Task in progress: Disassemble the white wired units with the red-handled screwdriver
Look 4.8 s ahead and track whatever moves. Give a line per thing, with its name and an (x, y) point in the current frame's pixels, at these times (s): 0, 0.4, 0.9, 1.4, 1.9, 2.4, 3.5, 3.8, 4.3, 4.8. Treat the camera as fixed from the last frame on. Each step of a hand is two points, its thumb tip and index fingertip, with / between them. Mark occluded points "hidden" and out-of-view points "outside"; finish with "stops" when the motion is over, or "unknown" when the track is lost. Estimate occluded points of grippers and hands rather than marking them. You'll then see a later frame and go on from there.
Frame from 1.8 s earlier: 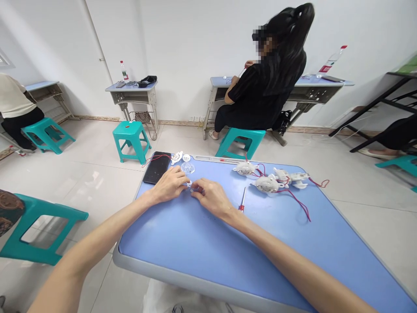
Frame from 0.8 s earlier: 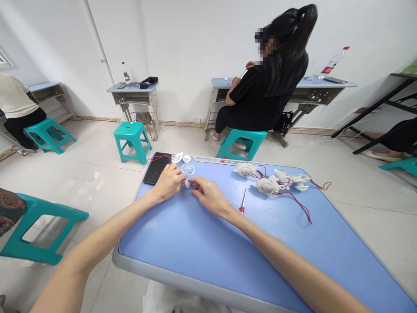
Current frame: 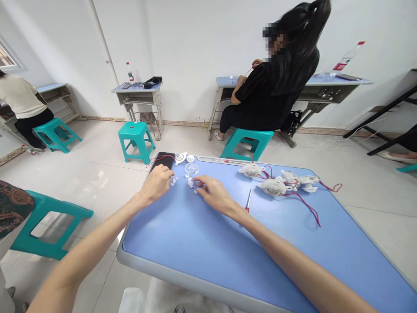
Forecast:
white round unit with red wire: (250, 170) (250, 170) (250, 170) (250, 170) (250, 170) (250, 170) (250, 162) (252, 158) (247, 166) (251, 183)
left hand: (171, 176)/(175, 177) (172, 181)/(177, 184) (174, 182)/(176, 187) (173, 180)/(178, 185) (175, 179)/(177, 181) (174, 178)/(176, 181) (233, 188)/(240, 169) (258, 177)/(237, 151) (252, 167)/(239, 149) (256, 177)/(259, 169)
right hand: (199, 189)/(191, 181) (199, 190)/(192, 183) (201, 191)/(194, 184) (201, 192)/(194, 183) (201, 191)/(194, 183) (201, 190)/(194, 181) (250, 168)/(244, 159) (252, 163)/(246, 150) (253, 176)/(253, 158) (274, 184)/(265, 174)

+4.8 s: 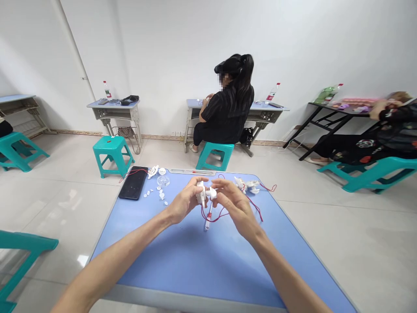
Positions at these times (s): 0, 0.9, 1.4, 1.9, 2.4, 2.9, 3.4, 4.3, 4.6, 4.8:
white round unit with red wire: (201, 194) (198, 209) (195, 206) (195, 209) (192, 207) (195, 211) (191, 211) stops
white round plastic cap: (213, 193) (205, 211) (203, 208) (203, 210) (205, 205) (207, 199) (186, 173) (181, 171) stops
left hand: (205, 188)/(209, 181) (207, 215)/(205, 199) (205, 210)/(203, 201) (205, 211)/(199, 206) (202, 206)/(198, 202) (206, 208)/(200, 206) (201, 207)/(196, 205) stops
right hand: (217, 193)/(213, 185) (203, 215)/(203, 214) (201, 210)/(198, 210) (202, 212)/(198, 214) (209, 209)/(199, 204) (204, 202)/(203, 197) (186, 176)/(186, 174) (183, 173)/(181, 171) stops

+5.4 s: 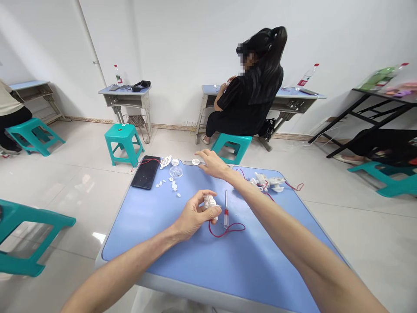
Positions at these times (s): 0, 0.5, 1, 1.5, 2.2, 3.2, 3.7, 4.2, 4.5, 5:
white round unit with red wire: (210, 204) (212, 202) (214, 200) (216, 205) (216, 212) (214, 214) stops
red-handled screwdriver: (226, 211) (226, 211) (226, 211) (227, 209) (246, 221) (247, 221) (247, 221) (247, 221) (249, 222) (257, 219)
left hand: (223, 209)/(217, 197) (223, 207)/(216, 190) (222, 204)/(217, 190) (231, 216)/(220, 195) (233, 227)/(224, 204) (221, 227)/(219, 204) (219, 230)/(217, 204) (222, 230)/(216, 203) (221, 230)/(218, 206) (215, 225)/(218, 208)
right hand: (201, 165)/(195, 155) (220, 174)/(216, 165) (229, 222)/(226, 215) (228, 227)/(219, 216) (246, 226)/(246, 229) (220, 252)/(214, 250) (224, 221)/(221, 208) (235, 221)/(234, 209) (248, 228)/(248, 215) (258, 220)/(253, 217)

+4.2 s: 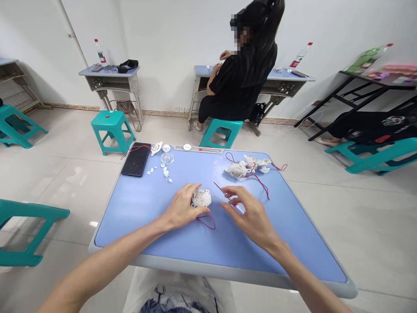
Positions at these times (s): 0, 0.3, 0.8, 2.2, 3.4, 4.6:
red-handled screwdriver: (230, 199) (234, 202) (242, 199) (223, 179) (221, 182) (216, 183)
right hand: (222, 202)/(221, 191) (233, 207)/(234, 196) (243, 200)/(238, 197) (226, 175)/(227, 171) (222, 180)/(224, 177) (217, 180)/(216, 182)

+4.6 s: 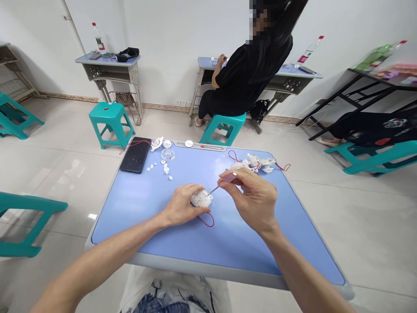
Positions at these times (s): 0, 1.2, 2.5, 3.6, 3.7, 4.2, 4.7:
right hand: (221, 180)/(221, 182) (221, 170)/(224, 174) (224, 176)/(220, 179) (225, 177)/(225, 181) (228, 175)/(223, 180) (237, 183)/(219, 185) (231, 178)/(221, 179)

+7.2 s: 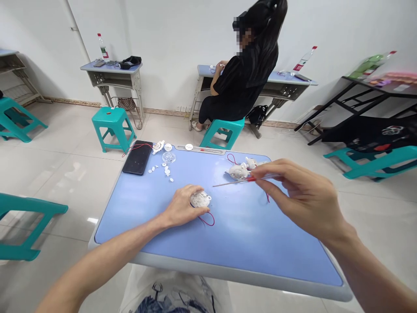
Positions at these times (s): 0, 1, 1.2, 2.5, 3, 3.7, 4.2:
red-handled screwdriver: (250, 179) (228, 192) (226, 190) hidden hidden hidden hidden
right hand: (255, 181)/(247, 178) (226, 193)/(225, 191) (214, 195)/(215, 198) (209, 193)/(209, 199) (213, 195)/(208, 198) (219, 195)/(210, 200) (213, 194)/(212, 200)

